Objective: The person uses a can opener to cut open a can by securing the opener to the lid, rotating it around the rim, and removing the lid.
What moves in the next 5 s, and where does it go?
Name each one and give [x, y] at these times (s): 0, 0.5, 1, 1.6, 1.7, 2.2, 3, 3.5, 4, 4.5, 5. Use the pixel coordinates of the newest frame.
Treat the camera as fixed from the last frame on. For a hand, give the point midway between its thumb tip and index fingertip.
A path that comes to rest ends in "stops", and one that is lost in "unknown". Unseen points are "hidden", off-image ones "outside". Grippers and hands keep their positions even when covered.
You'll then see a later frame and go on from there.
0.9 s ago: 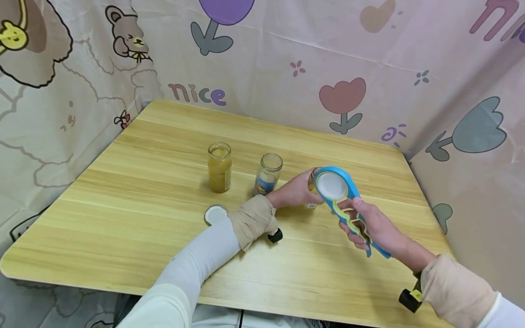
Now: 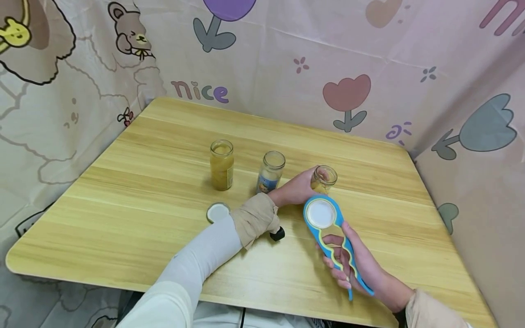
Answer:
blue and yellow jar opener: [334, 240] [333, 246] [330, 249] [329, 249] [329, 249] [329, 249] [328, 248] [327, 250] [340, 246] [357, 239] [356, 222]
round jar lid with white underside: [321, 213] [320, 220] [315, 225] [313, 223] [314, 224] stops
right hand: [330, 237] [328, 244] [325, 247] [318, 255] [318, 257] [315, 252] [313, 254] [312, 257] [326, 248] [349, 234] [354, 231]

